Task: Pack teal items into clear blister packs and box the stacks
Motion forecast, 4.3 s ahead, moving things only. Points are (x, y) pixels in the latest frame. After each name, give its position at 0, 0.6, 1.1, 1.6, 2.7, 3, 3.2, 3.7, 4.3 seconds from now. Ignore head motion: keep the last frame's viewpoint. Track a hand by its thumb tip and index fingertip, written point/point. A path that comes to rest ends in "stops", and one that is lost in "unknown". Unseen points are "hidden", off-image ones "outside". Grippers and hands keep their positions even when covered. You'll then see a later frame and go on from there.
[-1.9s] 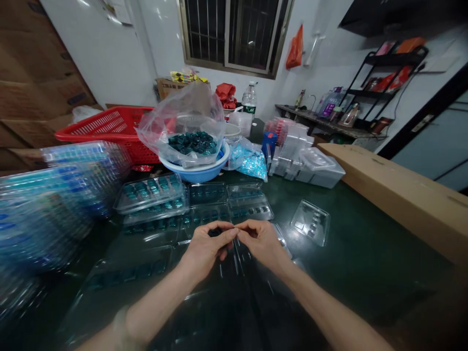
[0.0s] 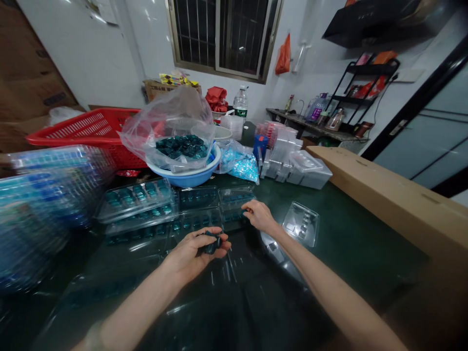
handful of teal pieces: (212, 244) (206, 245) (211, 245) (208, 239) (220, 240) (221, 239) (219, 240) (223, 237) (215, 248)
small teal piece: hidden hidden (226, 240) (233, 236) (240, 245) (242, 244) (241, 244) (242, 240) (253, 211)
left hand: (217, 239)/(219, 230) (214, 235)/(218, 228) (218, 233)/(223, 228) (227, 237)/(227, 238) (239, 240)/(236, 245) (239, 236)/(236, 244) (239, 234)/(234, 243) (242, 234)/(237, 239) (227, 231)/(227, 231)
right hand: (247, 213)/(243, 210) (241, 215)/(242, 218) (227, 244)/(225, 240) (234, 240)/(230, 234) (246, 251)/(251, 249) (247, 246)/(252, 239) (245, 247)/(251, 242) (245, 249)/(240, 242) (255, 211)/(253, 209)

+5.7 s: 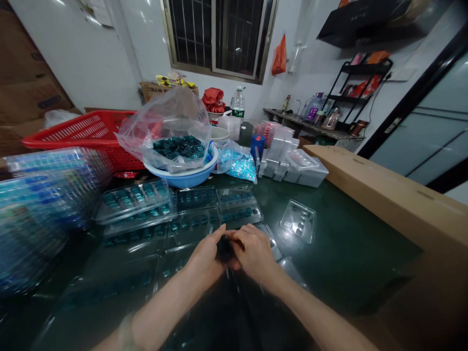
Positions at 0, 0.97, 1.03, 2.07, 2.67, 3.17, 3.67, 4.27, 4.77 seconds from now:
handful of teal pieces: (223, 249) (224, 257) (225, 259) (233, 255) (217, 248) (212, 246) (216, 249) (217, 262) (219, 275)
small teal piece: (230, 244) (240, 238) (241, 239) (246, 246) (257, 209) stops
small teal piece: hidden hidden hidden hidden hidden hidden (221, 250) (239, 260) (240, 254)
left hand: (227, 226)/(232, 234) (239, 235)/(238, 244) (241, 236)/(241, 244) (246, 239)/(245, 243) (227, 227)/(232, 234) (215, 224)/(225, 229) (218, 232)/(226, 236) (239, 258)/(236, 266) (237, 247)/(230, 259)
right hand: (235, 240)/(226, 239) (243, 240)/(242, 244) (245, 240)/(246, 245) (252, 252)/(243, 243) (258, 209)/(255, 207) (253, 214)/(250, 203) (231, 254)/(226, 257) (240, 257)/(238, 264) (245, 266)/(241, 250)

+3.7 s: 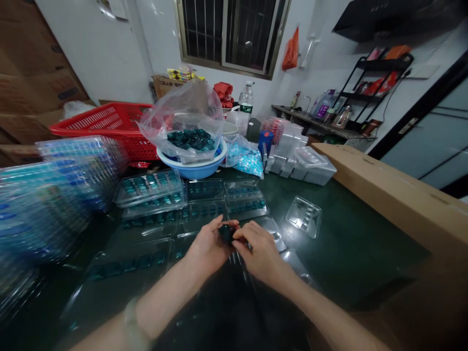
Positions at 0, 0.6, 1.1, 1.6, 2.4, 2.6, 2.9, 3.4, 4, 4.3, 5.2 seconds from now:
handful of teal pieces: (225, 234) (227, 245) (229, 256) (210, 243) (231, 240) (233, 246) (223, 246) (205, 242) hidden hidden (237, 243)
small teal piece: (230, 235) (247, 245) (248, 240) (245, 247) (245, 247) (245, 247) (245, 247) (245, 247) hidden hidden hidden
small teal piece: hidden hidden hidden hidden (236, 242) (239, 243) (254, 247) (282, 251) (253, 246) (258, 247) (259, 238)
left hand: (228, 219)/(235, 223) (247, 242)/(244, 250) (246, 233)/(239, 243) (221, 226)/(222, 230) (233, 227)/(240, 229) (239, 234)/(243, 233) (236, 233)/(237, 231) (225, 234)/(225, 235) (248, 244)/(247, 251) (254, 247)/(255, 248) (246, 229)/(246, 230)
right hand: (239, 239)/(235, 242) (248, 242)/(246, 248) (253, 250)/(249, 236) (250, 247)/(248, 243) (242, 249)/(237, 242) (247, 247)/(240, 246) (257, 246)/(256, 244) (278, 250)/(276, 247) (261, 255)/(255, 244) (259, 253)/(260, 251) (264, 239)/(260, 234)

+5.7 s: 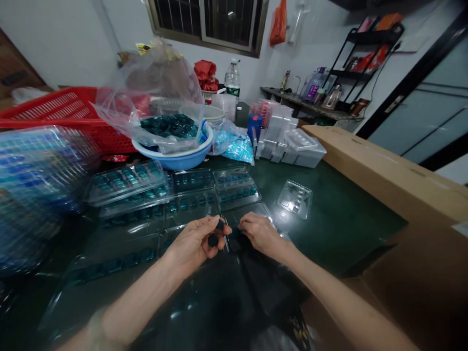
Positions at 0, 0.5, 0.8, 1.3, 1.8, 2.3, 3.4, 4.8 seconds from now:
handful of teal pieces: (215, 235) (222, 241) hidden hidden hidden hidden hidden hidden
small teal piece: (220, 225) (235, 226) (244, 225) (253, 229) (254, 234) (257, 235) (256, 246) (247, 227)
left hand: (221, 218)/(228, 221) (235, 224)/(234, 225) (244, 223)/(245, 228) (253, 227)/(253, 229) (254, 236)/(259, 235) (257, 236)/(258, 236) (257, 242)/(255, 238) (228, 221)/(232, 219)
right hand: (247, 230)/(239, 232) (246, 232)/(236, 221) (248, 232)/(243, 225) (258, 235)/(254, 224) (261, 237)/(258, 239) (259, 242)/(262, 244) (262, 246)/(265, 254) (253, 226)/(251, 227)

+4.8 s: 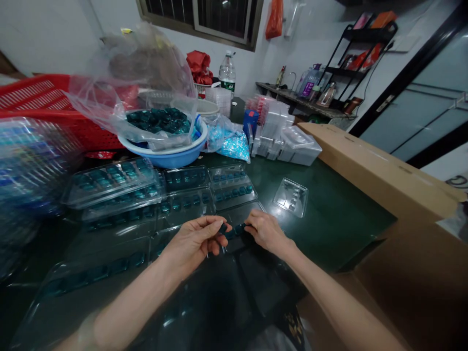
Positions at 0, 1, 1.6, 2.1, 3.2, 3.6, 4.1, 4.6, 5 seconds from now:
small teal piece: (222, 228) (251, 229) (252, 238) (251, 235) (261, 224) (256, 222) (252, 222) (261, 216) (256, 224)
left hand: (223, 224)/(227, 221) (252, 235)/(253, 230) (248, 242)/(259, 239) (249, 242)/(255, 234) (233, 223)/(233, 217) (222, 223)/(223, 219) (242, 233)/(252, 226) (254, 221)/(258, 218) (253, 225)/(257, 225)
right hand: (248, 227)/(246, 228) (256, 227)/(252, 239) (250, 242)/(246, 245) (256, 239)/(252, 247) (267, 227)/(264, 221) (260, 221)/(254, 220) (259, 221)/(251, 219) (267, 215)/(261, 211) (262, 224)/(258, 220)

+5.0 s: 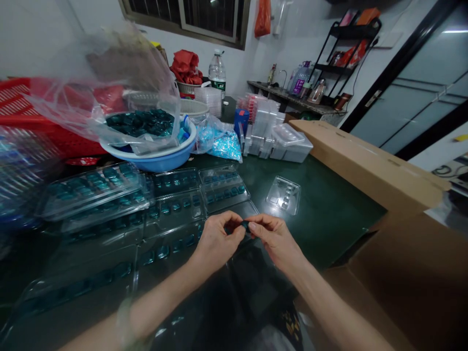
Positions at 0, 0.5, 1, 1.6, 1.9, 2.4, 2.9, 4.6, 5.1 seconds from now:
small teal piece: (246, 226) (253, 217) (251, 219) (249, 222) (249, 220) (252, 218) (251, 218) hidden hidden
left hand: (243, 227)/(247, 226) (250, 220)/(254, 221) (251, 214)/(251, 220) (241, 218)/(246, 218) (245, 223)/(248, 219) (248, 220)/(248, 218) (251, 223)/(254, 214) (167, 121)/(146, 125) unknown
right hand: (252, 226)/(248, 221) (259, 220)/(257, 215) (255, 222)/(251, 219) (252, 223)/(246, 218) (257, 215)/(256, 218) (254, 219)/(253, 221) (316, 211)/(315, 217) (292, 219)/(287, 219) (295, 220)/(288, 218)

